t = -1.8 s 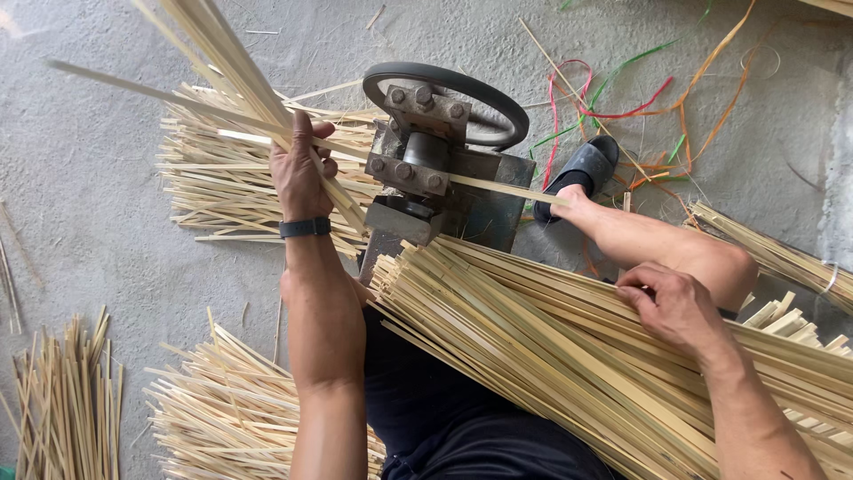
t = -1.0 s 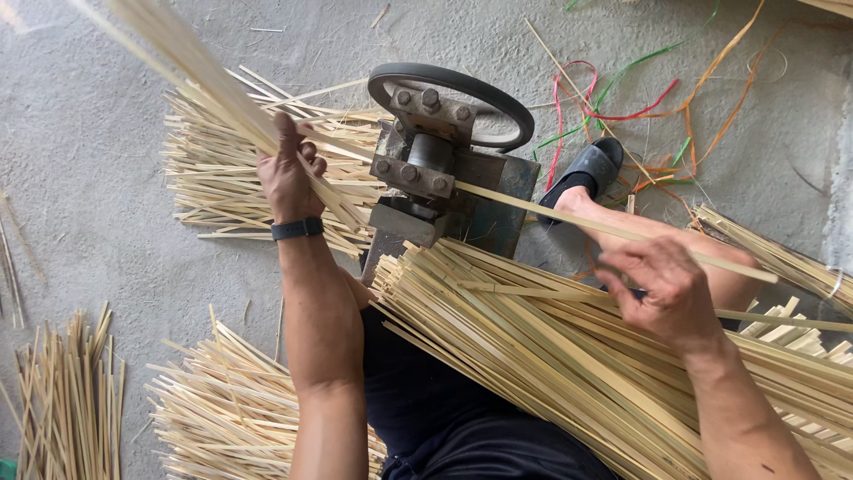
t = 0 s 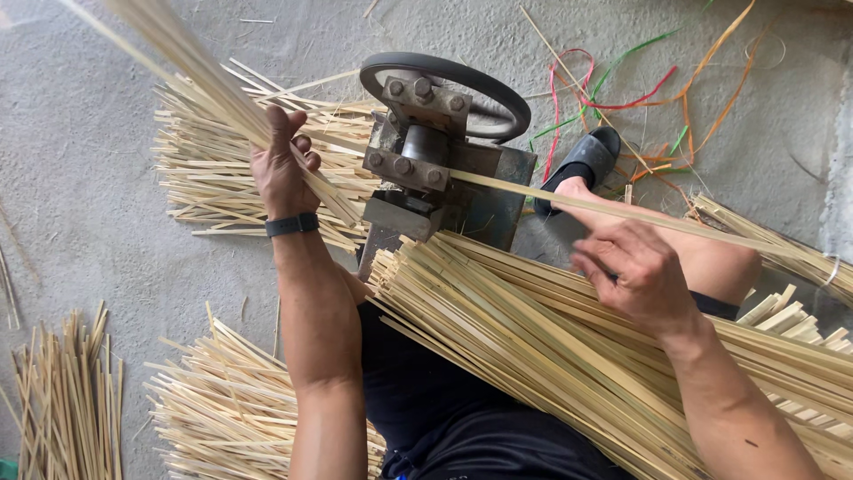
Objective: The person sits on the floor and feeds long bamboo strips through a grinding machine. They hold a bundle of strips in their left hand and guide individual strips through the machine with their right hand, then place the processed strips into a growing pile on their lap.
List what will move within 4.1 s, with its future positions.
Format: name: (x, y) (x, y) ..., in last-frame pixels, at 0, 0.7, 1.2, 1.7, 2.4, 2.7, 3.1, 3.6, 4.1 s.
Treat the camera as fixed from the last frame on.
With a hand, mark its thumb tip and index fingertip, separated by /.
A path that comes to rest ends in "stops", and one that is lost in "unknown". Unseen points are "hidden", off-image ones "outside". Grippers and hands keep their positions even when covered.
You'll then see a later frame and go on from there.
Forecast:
bundle of thin pale bamboo strips: (233, 104) (242, 102) (234, 109) (242, 106) (265, 103) (217, 116) (248, 102) (253, 101) (228, 109)
long bamboo strip: (586, 205) (147, 84) hidden hidden hidden hidden hidden hidden hidden
long bamboo strip: hidden hidden (662, 276) (658, 231) (186, 87) hidden hidden hidden hidden
long bamboo strip: hidden hidden hidden hidden (655, 280) (683, 250) (543, 202) (172, 95) hidden
long bamboo strip: hidden hidden hidden hidden hidden hidden hidden (680, 243) (466, 183)
left hand: (270, 111)/(276, 115) (267, 107)/(276, 114) (255, 112)/(269, 113) (290, 114)/(289, 117) (299, 110)/(304, 114) (255, 117)/(271, 122) (306, 116)/(297, 117) (290, 111)/(301, 119) (279, 118)/(278, 117)
right hand: (579, 262)/(580, 248) (614, 293)/(621, 249) (642, 283)/(644, 266) (651, 232)/(657, 222) (627, 282)/(627, 270) (677, 250)/(677, 243) (585, 252)/(589, 245) (648, 242)/(650, 223) (581, 282)/(589, 256)

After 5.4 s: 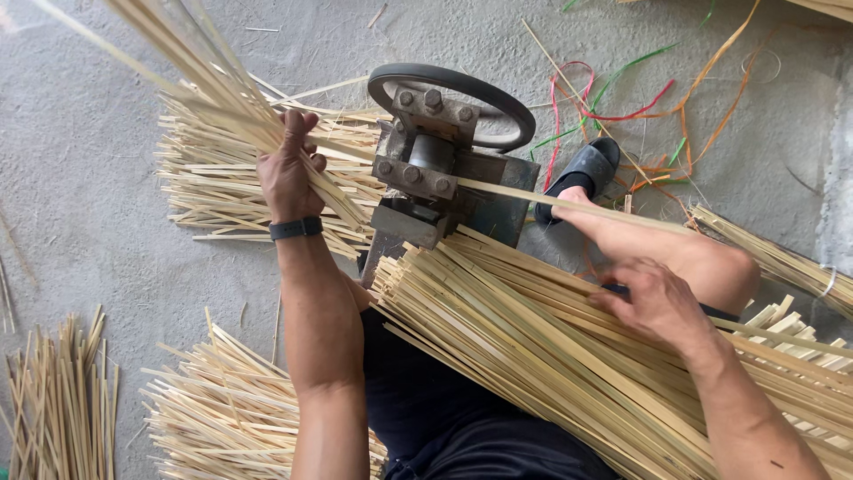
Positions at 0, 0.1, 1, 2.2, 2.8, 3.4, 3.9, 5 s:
bundle of thin pale bamboo strips: (247, 109) (255, 104) (253, 98) (257, 103) (214, 110) (256, 106) (205, 107) (227, 102)
long bamboo strip: (467, 183) (360, 148) hidden hidden hidden hidden hidden hidden
long bamboo strip: hidden hidden hidden hidden (656, 251) (363, 153) (136, 101) hidden
long bamboo strip: hidden hidden hidden hidden hidden (650, 292) (659, 247) hidden
left hand: (290, 117)/(290, 116) (297, 112)/(300, 115) (296, 115)/(295, 118) (306, 115)/(297, 112) (249, 117)/(269, 133) (302, 116)/(295, 115) (240, 120)/(256, 125) (261, 118)/(268, 123)
right hand: (592, 299)/(600, 278) (611, 289)/(613, 284) (605, 293)/(609, 264) (598, 295)/(597, 287) (621, 239)/(618, 227) (615, 274)/(623, 258) (631, 241)/(631, 228) (642, 275)/(642, 269)

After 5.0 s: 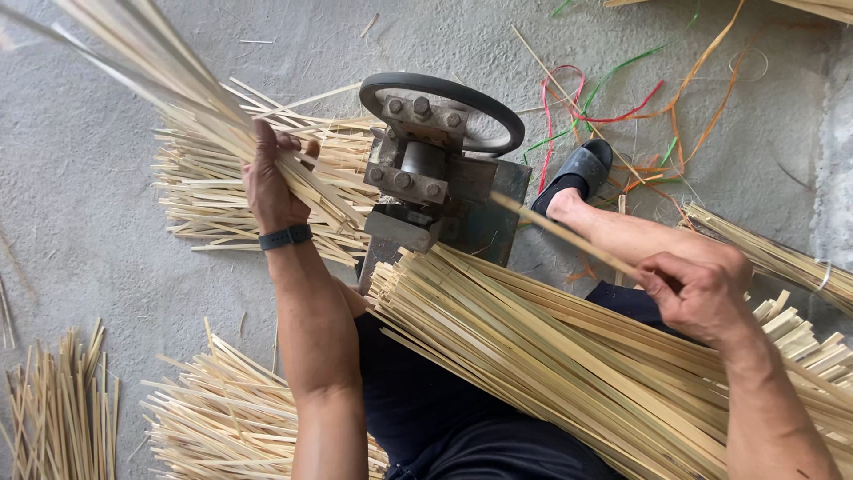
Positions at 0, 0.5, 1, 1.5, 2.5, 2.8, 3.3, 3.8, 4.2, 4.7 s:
bundle of thin pale bamboo strips: (224, 113) (232, 116) (253, 113) (255, 115) (251, 115) (247, 115) (223, 112) (253, 114) (202, 123) (245, 115)
long bamboo strip: (673, 293) (664, 257) (576, 223) (161, 94) hidden hidden hidden hidden hidden hidden
long bamboo strip: hidden hidden hidden hidden (357, 159) (150, 96) hidden hidden hidden hidden
long bamboo strip: hidden hidden hidden hidden hidden (666, 276) (643, 246) (236, 120) hidden hidden
long bamboo strip: hidden hidden hidden hidden hidden hidden (649, 300) (651, 290) (649, 247) (283, 132)
left hand: (258, 128)/(264, 133) (277, 131)/(277, 130) (306, 131)/(288, 127) (296, 126)/(301, 128) (299, 127)/(292, 121) (288, 130)/(291, 126) (281, 134)/(277, 130) (298, 127)/(297, 123) (241, 127)/(258, 135) (299, 127)/(290, 123)
right hand: (638, 275)/(638, 269) (623, 250)/(619, 230) (572, 251)/(575, 222) (608, 306)/(616, 297) (609, 289)/(614, 271) (663, 279)/(660, 277) (598, 245)/(602, 227) (631, 293)/(627, 286) (617, 245)/(617, 227) (607, 306)/(603, 303)

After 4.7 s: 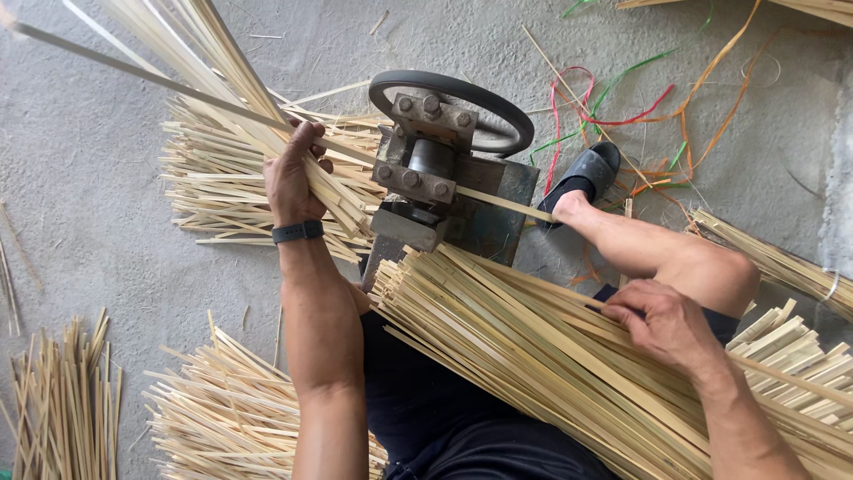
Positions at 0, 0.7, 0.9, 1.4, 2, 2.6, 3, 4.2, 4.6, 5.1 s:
bundle of thin pale bamboo strips: (256, 113) (213, 125) (241, 118) (245, 108) (248, 111) (259, 111) (217, 126) (208, 119) (243, 119) (248, 111)
long bamboo strip: (646, 323) (627, 244) (425, 181) (147, 82) hidden hidden hidden hidden hidden hidden
long bamboo strip: hidden hidden hidden (645, 326) (650, 244) (252, 115) hidden hidden hidden hidden
long bamboo strip: hidden hidden hidden hidden hidden (652, 339) (680, 265) hidden hidden hidden
long bamboo strip: hidden hidden hidden hidden hidden hidden hidden (657, 242) (448, 186) (169, 91)
long bamboo strip: hidden hidden hidden hidden hidden hidden hidden (649, 320) (647, 316) (665, 251)
left hand: (308, 126)/(300, 121) (256, 129)/(264, 134) (300, 128)/(293, 125) (276, 118)/(287, 120) (305, 125)/(300, 126) (302, 123)/(310, 123) (256, 128)/(276, 137) (247, 130)/(260, 136) (300, 129)/(302, 124) (286, 129)/(295, 130)
right hand: (612, 308)/(609, 305) (610, 247)/(617, 229) (646, 265)/(666, 239) (607, 315)/(603, 310) (595, 235)/(598, 224) (610, 326)/(606, 314) (682, 271)/(686, 260) (638, 238)/(629, 227) (609, 282)/(613, 272) (653, 249)/(651, 243)

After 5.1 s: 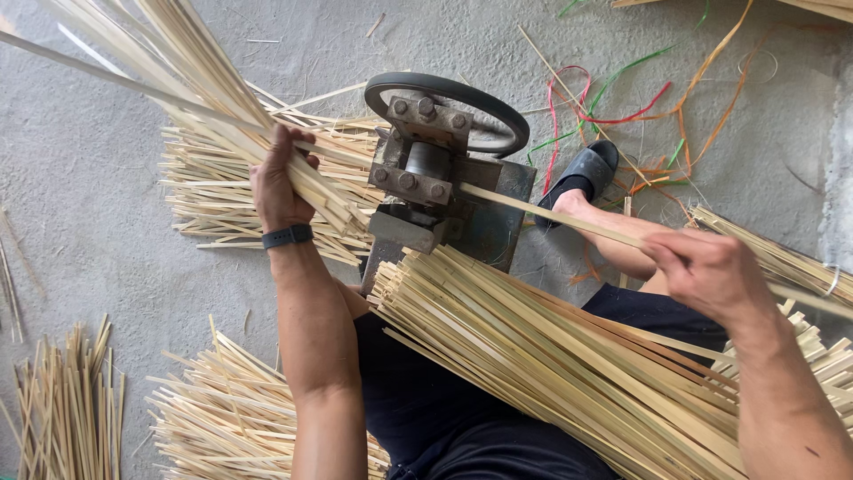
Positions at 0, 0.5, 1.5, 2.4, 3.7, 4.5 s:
bundle of thin pale bamboo strips: (240, 113) (238, 118) (227, 127) (247, 119) stops
long bamboo strip: (660, 247) (386, 167) hidden hidden hidden hidden
long bamboo strip: hidden hidden (657, 249) (170, 107) hidden hidden
long bamboo strip: hidden hidden hidden (662, 248) (148, 90) hidden
long bamboo strip: hidden hidden hidden hidden (655, 279) (331, 153)
left hand: (279, 130)/(287, 132) (290, 134)/(294, 126) (272, 135)/(269, 125) (288, 131)/(296, 131) (280, 130)/(292, 130) (298, 136)/(301, 131)
right hand: (648, 245)/(646, 239) (601, 303)/(601, 290) (660, 256)/(667, 245) (664, 262)/(668, 244) (651, 287)/(652, 273) (603, 305)/(602, 288)

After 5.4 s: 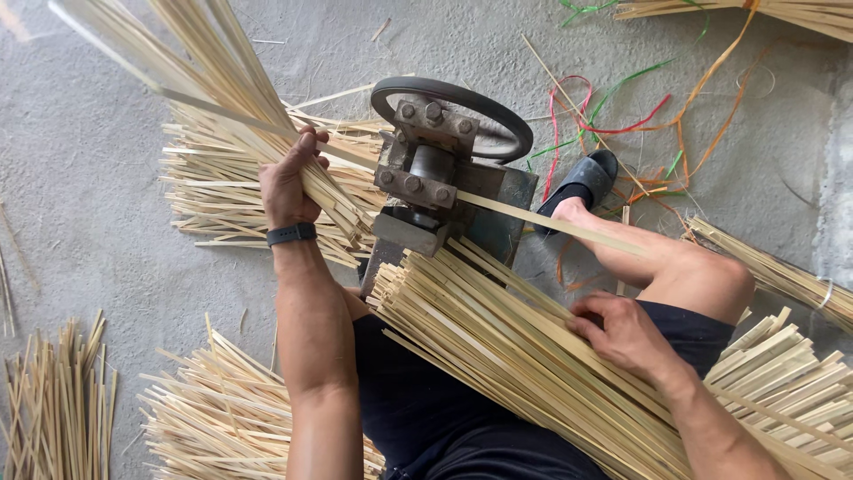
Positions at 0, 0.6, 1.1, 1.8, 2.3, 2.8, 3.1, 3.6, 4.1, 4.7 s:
bundle of thin pale bamboo strips: (253, 117) (222, 120) (264, 117) (234, 122) (262, 113) (205, 119) (229, 114) (212, 148) (40, 434) (236, 424)
long bamboo strip: (620, 344) (637, 250) (294, 127) hidden hidden hidden hidden hidden hidden hidden
long bamboo strip: hidden hidden (622, 348) (656, 258) (352, 154) hidden hidden hidden hidden hidden
long bamboo strip: hidden hidden hidden (649, 325) (652, 318) (636, 251) (438, 178) hidden hidden hidden
left hand: (308, 136)/(308, 128) (262, 128)/(273, 128) (309, 129)/(311, 125) (284, 132)/(289, 127) (311, 134)/(311, 127) (243, 134)/(251, 126) (288, 137)/(288, 128) (257, 139)/(259, 135) (170, 403)/(135, 414) (225, 318)/(170, 329)
right hand: (570, 321)/(572, 311) (577, 244)/(575, 227) (573, 324)/(568, 320) (612, 242)/(609, 230) (615, 299)/(612, 293) (586, 237)/(590, 227) (604, 283)/(607, 263) (543, 332)/(541, 319) (546, 320)/(547, 307) (592, 283)/(588, 276)

